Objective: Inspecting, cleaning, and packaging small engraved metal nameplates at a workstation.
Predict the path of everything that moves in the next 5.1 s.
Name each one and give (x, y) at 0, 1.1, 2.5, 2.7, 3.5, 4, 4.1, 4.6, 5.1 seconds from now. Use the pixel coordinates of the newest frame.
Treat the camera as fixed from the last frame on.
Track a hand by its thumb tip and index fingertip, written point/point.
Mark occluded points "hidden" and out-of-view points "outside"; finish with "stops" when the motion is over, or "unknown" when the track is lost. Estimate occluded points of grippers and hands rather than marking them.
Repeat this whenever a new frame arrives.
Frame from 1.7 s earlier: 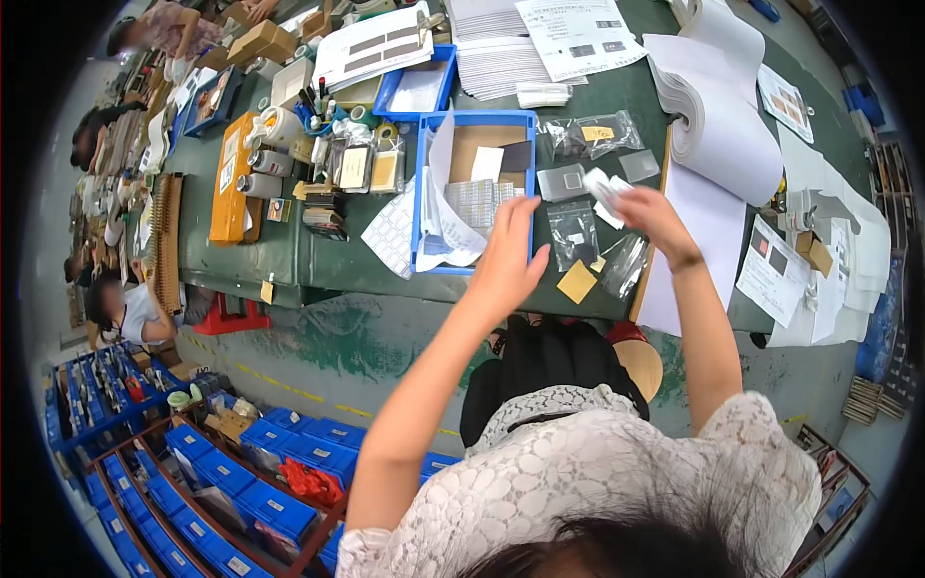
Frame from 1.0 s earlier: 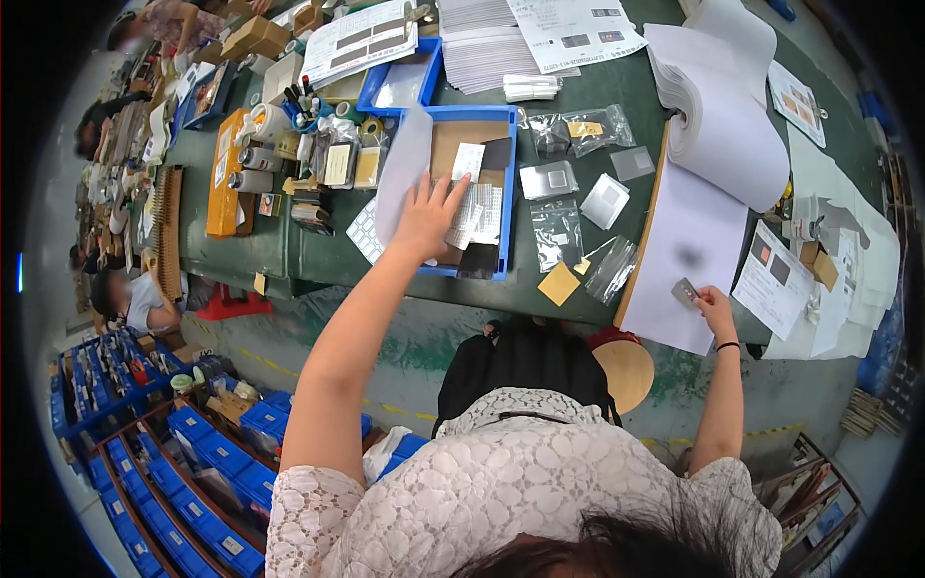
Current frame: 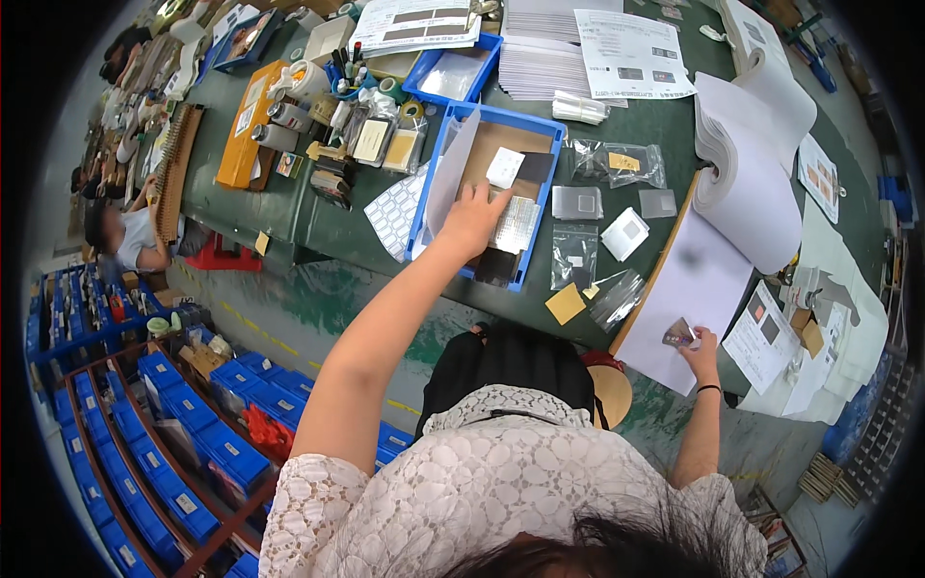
white liner paper sheet: (451, 171) (472, 204) stops
left hand: (481, 233)/(511, 189) (461, 384)/(459, 365) (285, 440)/(289, 439) (335, 438)/(338, 438) (330, 405)/(333, 402) (295, 339)/(300, 338) (296, 338)/(302, 338) (316, 364)/(325, 365) (319, 389)/(326, 390)
right hand: (679, 350)/(694, 328) (687, 324)/(696, 302) (179, 366)/(180, 361) (133, 431)/(131, 431) (142, 502)/(145, 501) (151, 512)/(154, 511) (147, 508)/(151, 507) (144, 541)/(149, 540) (143, 519)/(149, 520)

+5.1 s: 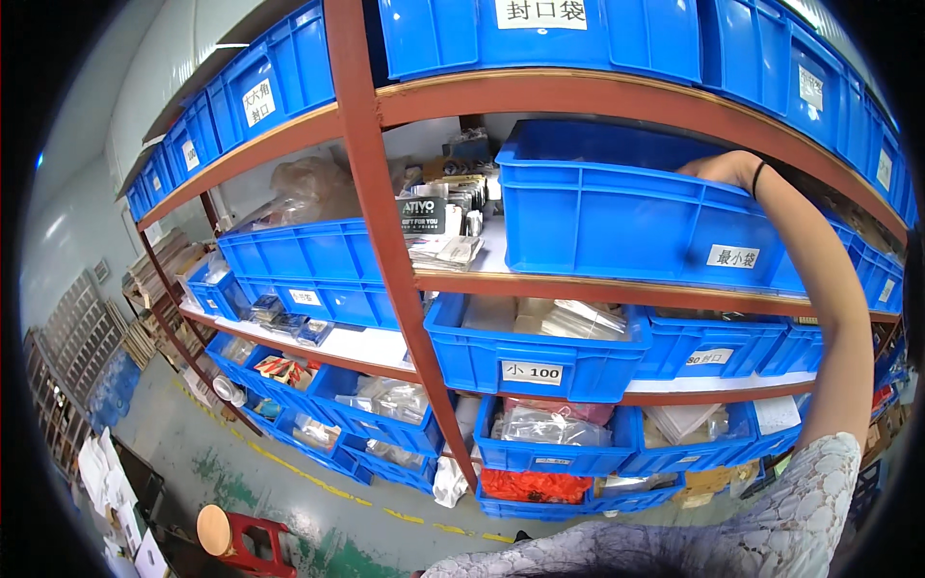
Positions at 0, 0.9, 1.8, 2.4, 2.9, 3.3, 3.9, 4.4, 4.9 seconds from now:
rubber-banded bundle of small clear bags: hidden (625, 151) (591, 204) (363, 511) (265, 555) (221, 547) outside outside outside
left hand: (433, 567)/(431, 562) (442, 552)/(442, 546) (440, 558)/(437, 553) (357, 514)/(362, 502) (252, 558)/(264, 553) (208, 547)/(215, 544) outside outside outside
right hand: (668, 170)/(661, 178) (631, 165)/(640, 160) (605, 215)/(591, 192) (361, 515)/(356, 504) (265, 564)/(262, 552) (215, 535)/(217, 535) (185, 540)/(187, 536) (160, 533)/(159, 535) (157, 528)/(153, 531)

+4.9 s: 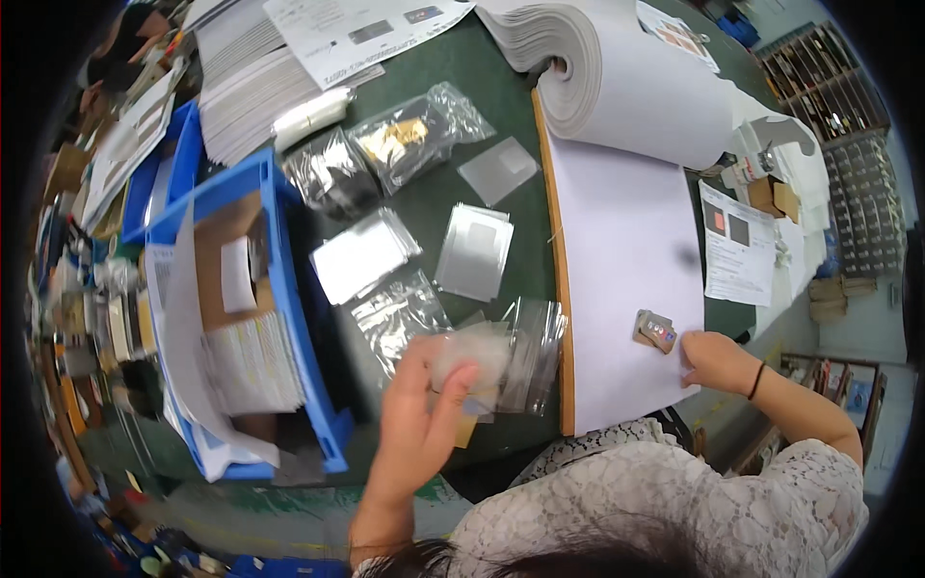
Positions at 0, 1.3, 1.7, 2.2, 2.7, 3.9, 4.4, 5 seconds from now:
rubber-banded bundle of small clear bags: (471, 367) (635, 261) stops
loose long clear plastic bags: (532, 355) (532, 355) (532, 355) (532, 355) (502, 312) (616, 352) (600, 366) (596, 357)
left hand: (466, 371)/(458, 348) (553, 416)/(531, 416) (600, 385)/(595, 378) (596, 412)/(584, 406) (500, 344)/(472, 321) (615, 368)/(611, 351) (612, 368)/(612, 349) (610, 358)/(614, 337)
right hand: (685, 385)/(691, 360) (618, 370)/(620, 366) (617, 398)/(622, 391) (596, 386)/(595, 381) (621, 408)/(613, 403) (596, 392)/(591, 377) (614, 409)/(608, 398) (737, 381)/(737, 367)

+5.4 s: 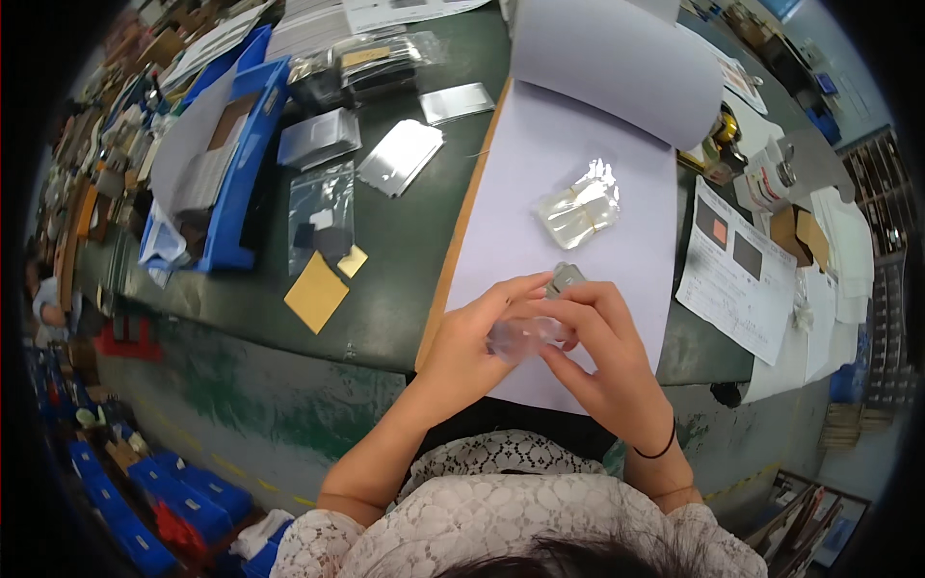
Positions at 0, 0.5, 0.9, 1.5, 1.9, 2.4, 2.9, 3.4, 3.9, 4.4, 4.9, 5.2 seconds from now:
rubber-banded bundle of long clear bags: (332, 53) (332, 53) (332, 53) (332, 53) (332, 53) (332, 53) (332, 53) (332, 53) (338, 56) (406, 26) (508, 331) (506, 343)
loose long clear plastic bags: (523, 337) (518, 337) (513, 337) (506, 336) (529, 344) (550, 294) (570, 308) (631, 264) (628, 266) (628, 264) (630, 281) (591, 311)
left hand: (530, 335)/(548, 282) (487, 343)/(510, 288) (476, 347)/(489, 305) (491, 340)/(506, 317) (494, 358)/(492, 345) (441, 212)/(426, 178) (548, 325)/(539, 317) (317, 48)/(325, 35) (324, 74)/(330, 54) (384, 61)/(393, 19) (493, 360)/(487, 320) (500, 335)/(485, 320)
right hand: (552, 350)/(547, 304) (510, 364)/(508, 349) (508, 361)/(504, 346) (540, 338)/(536, 322) (540, 345)/(544, 336) (576, 306)/(584, 302) (589, 323)/(598, 312) (650, 277)/(648, 274) (647, 274)/(643, 278) (646, 275)/(644, 271) (658, 304)/(652, 295) (608, 331)/(605, 319)

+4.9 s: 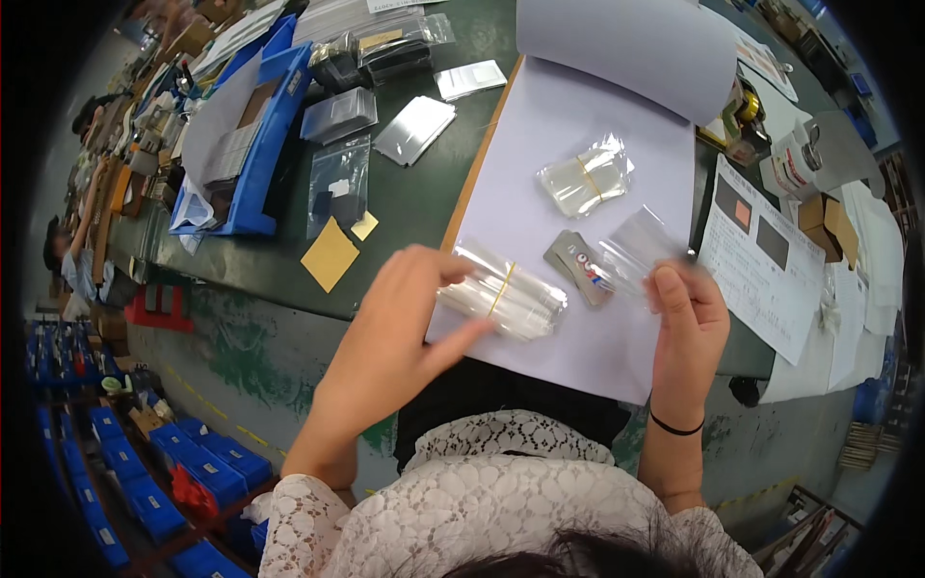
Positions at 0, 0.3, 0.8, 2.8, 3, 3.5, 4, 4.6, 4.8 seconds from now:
rubber-banded bundle of long clear bags: (502, 292) (504, 308) (492, 309) (529, 323) (523, 288) (368, 174) (343, 99) (335, 102) (335, 102)
loose long clear plastic bags: (637, 253) (588, 280) (524, 314) hidden hidden hidden hidden hidden hidden
left hand: (482, 319)/(476, 276) (497, 298)/(483, 282) (493, 288)/(473, 281) (542, 342)/(538, 274) (525, 319)/(518, 251) (368, 201)/(355, 140) (337, 135)/(337, 80) (554, 283)/(597, 243) (547, 282)/(583, 245)
right hand: (661, 274)/(656, 265) (601, 296)/(599, 284) (515, 310)/(525, 309) (507, 362)/(488, 311) (563, 316)/(574, 256) (602, 275)/(597, 250) (611, 271)/(610, 247) (653, 267)/(652, 244) (649, 267)/(647, 244)

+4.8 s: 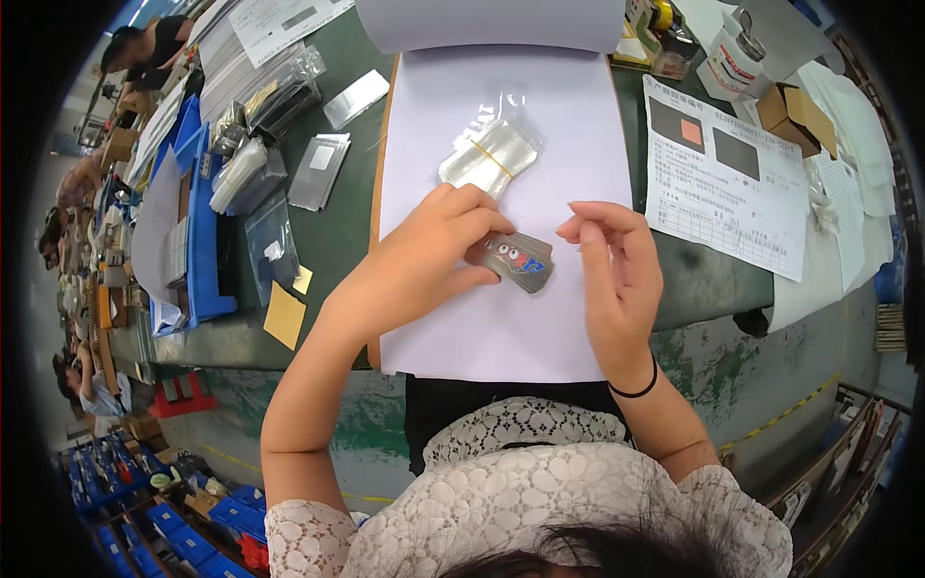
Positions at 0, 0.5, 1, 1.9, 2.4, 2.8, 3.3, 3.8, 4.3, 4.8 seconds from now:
stack of engraved metal nameplates: (515, 259) (506, 256) (506, 258) (535, 264) (541, 265) (545, 265) (503, 269) (489, 333) (482, 340) (501, 363)
left hand: (487, 279)/(512, 229) (489, 273)/(491, 234) (492, 278)/(494, 229) (488, 275)/(500, 252) (477, 277)/(498, 255) (489, 281)/(500, 260) (513, 284)/(529, 259) (472, 337)/(531, 312) (466, 340)/(520, 323) (493, 339)/(536, 348)
right hand: (589, 233)/(578, 208) (552, 273)/(556, 232) (547, 286)/(547, 248) (570, 287)/(576, 242) (551, 294)/(550, 244) (558, 297)/(558, 249) (568, 312)/(571, 219) (498, 394)/(477, 249) (502, 397)/(471, 272) (548, 360)/(486, 313)

